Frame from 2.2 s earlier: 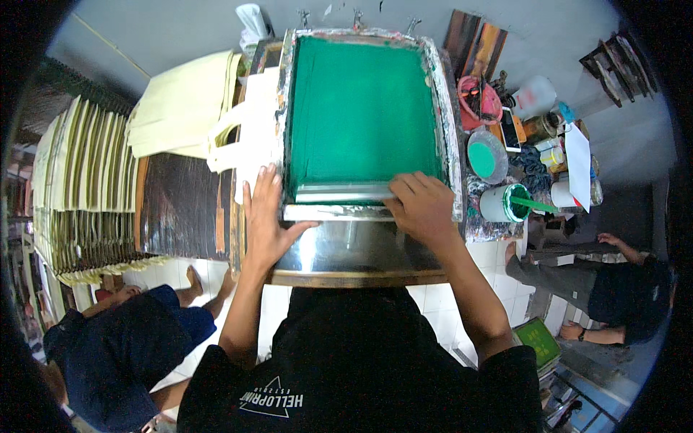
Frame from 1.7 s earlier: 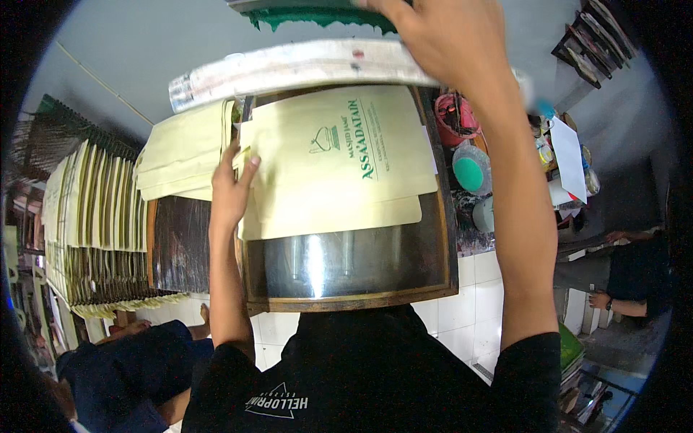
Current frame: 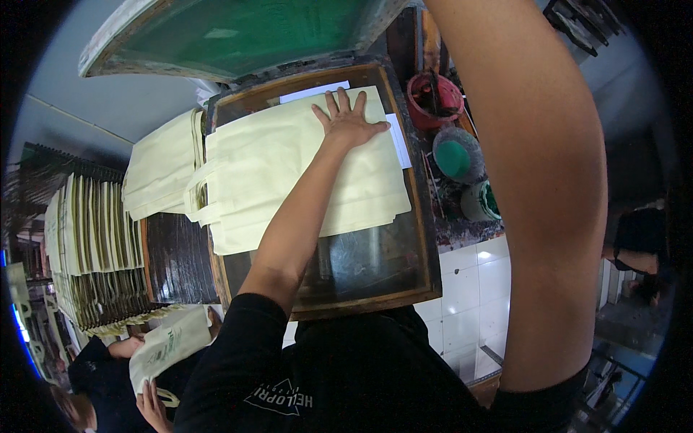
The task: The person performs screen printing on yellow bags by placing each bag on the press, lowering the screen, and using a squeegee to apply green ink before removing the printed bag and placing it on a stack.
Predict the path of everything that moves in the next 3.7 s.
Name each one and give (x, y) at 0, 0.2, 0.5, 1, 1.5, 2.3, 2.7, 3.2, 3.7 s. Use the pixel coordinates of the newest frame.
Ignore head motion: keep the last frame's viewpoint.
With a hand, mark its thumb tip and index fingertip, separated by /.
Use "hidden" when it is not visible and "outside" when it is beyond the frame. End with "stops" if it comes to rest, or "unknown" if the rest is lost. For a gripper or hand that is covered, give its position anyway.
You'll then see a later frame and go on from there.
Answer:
metal squeegee: hidden hidden outside (318, 207) (316, 233) (292, 68) (284, 87) (289, 131) (306, 224)
green-inked printing screen frame: hidden (258, 22) (253, 31) (306, 150) (310, 145) (299, 154) stops
yellow tote bag: (303, 168) (303, 167) (296, 167) (203, 197) stops
left hand: (390, 126)/(360, 93) (391, 125)/(360, 91) (368, 99)/(338, 65) (314, 259)/(325, 263) (319, 260)/(326, 276) (269, 204)/(278, 196) (265, 92)/(260, 87) (269, 137)/(263, 131) (280, 237)/(273, 227)

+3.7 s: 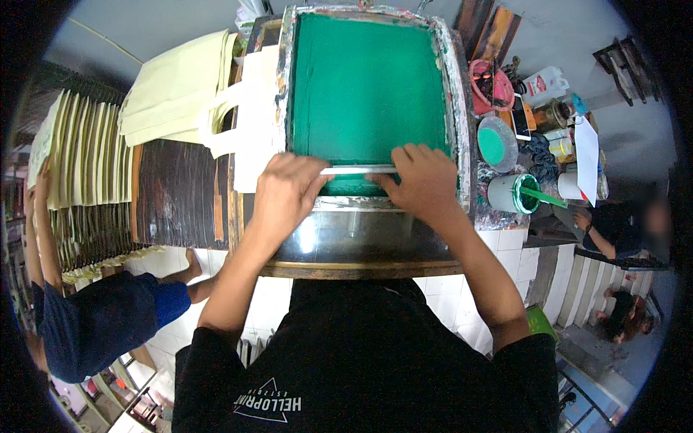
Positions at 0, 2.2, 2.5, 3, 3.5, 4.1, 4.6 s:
metal squeegee: (361, 171) hidden hidden outside (377, 135) (365, 69) (362, 25)
green-inked printing screen frame: (371, 95) outside outside (399, 16) (371, 94) stops
yellow tote bag: hidden (340, 116) (340, 115) (256, 116) stops
left hand: (329, 180)/(322, 167) (448, 95)/(422, 55) (452, 92)/(421, 53) (400, 68)/(399, 51) (353, 211)/(360, 223) (354, 216)/(359, 230) (338, 152)/(347, 140)

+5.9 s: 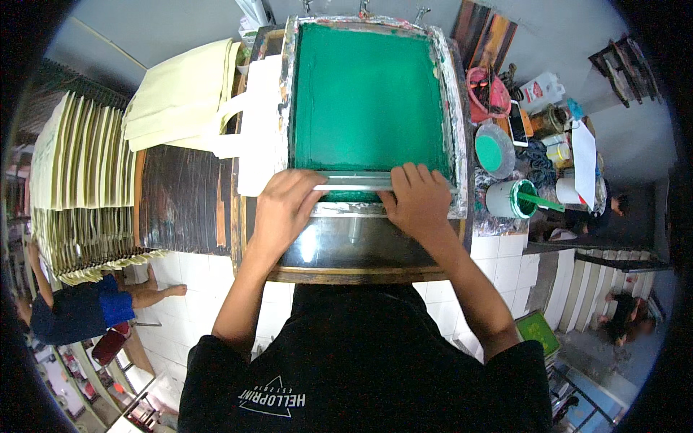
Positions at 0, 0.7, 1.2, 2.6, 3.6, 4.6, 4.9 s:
metal squeegee: (361, 181) outside hidden hidden hidden (378, 155) (377, 144)
green-inked printing screen frame: (371, 103) (387, 18) outside outside outside (370, 99) (369, 102)
yellow tote bag: (258, 124) (361, 118) (274, 125) hidden (170, 404) stops
yellow tote bag: hidden hidden (433, 120) (334, 128) (354, 125) (262, 118) (262, 118)
left hand: (325, 195)/(322, 177) (276, 104)/(241, 80) (174, 144)/(165, 149) (385, 64)/(388, 53) (445, 110)/(424, 69) (354, 215)/(361, 223) (358, 216)/(362, 226)
right hand: (382, 191)/(398, 182) outside unknown

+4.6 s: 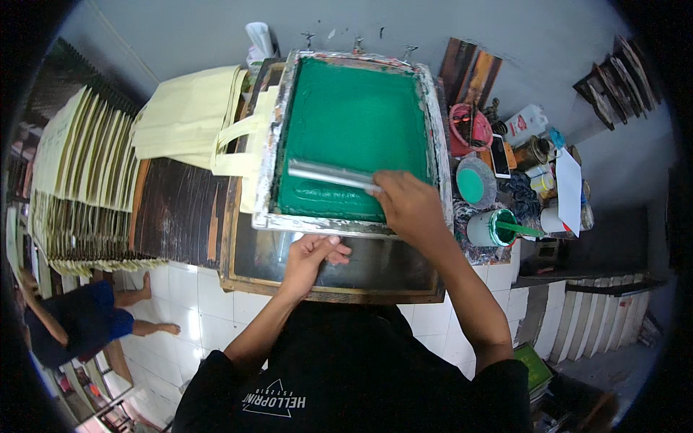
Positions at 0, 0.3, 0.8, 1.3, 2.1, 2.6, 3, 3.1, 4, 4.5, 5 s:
metal squeegee: (355, 180) (358, 172) (351, 157) (367, 72) (353, 89) (349, 157) (351, 212) (353, 210) outside outside outside
green-inked printing screen frame: (355, 132) (357, 134) (355, 138) (363, 142) (357, 137) (357, 137) (357, 137) (359, 135) (347, 8) outside (363, 3)
yellow tote bag: (254, 149) (254, 149) (254, 149) (254, 149) (254, 149) (254, 149) (254, 149) (254, 149) (342, 152) (220, 152) (220, 152)
left hand: (334, 236)/(341, 244) (339, 238)/(342, 248) (335, 248)/(340, 252) (328, 248)/(340, 249) (329, 88)/(323, 80) (319, 156)/(311, 150) (309, 235)/(290, 187) (306, 243)/(274, 188) (228, 162)/(221, 155) (370, 138)/(358, 106) unknown
right hand: (372, 190)/(378, 184) (375, 179)/(383, 172) (366, 164)/(373, 159) (380, 77)/(385, 71) (365, 97)/(393, 95) (364, 168)/(394, 163) (372, 222)/(388, 217) (378, 224)/(391, 216) outside outside outside

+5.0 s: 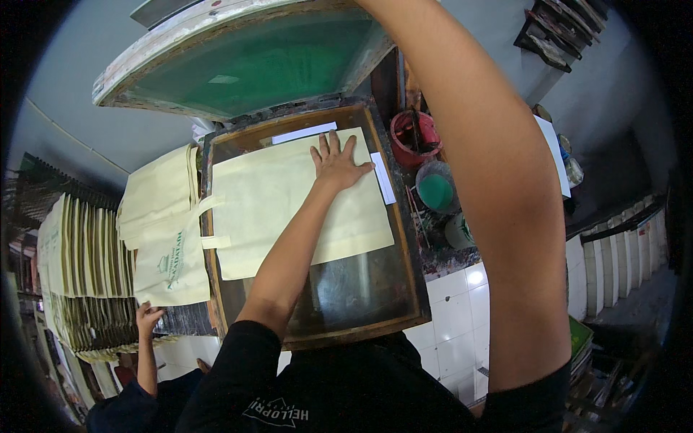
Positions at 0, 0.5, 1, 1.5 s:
metal squeegee: (168, 9) (220, 95) (282, 186) (309, 226)
green-inked printing screen frame: (258, 60) (254, 62) (286, 175) (299, 187)
yellow tote bag: (296, 203) (302, 201) (287, 269) (287, 269)
right hand: outside outside (312, 200)/(325, 188) (332, 235)/(341, 230)

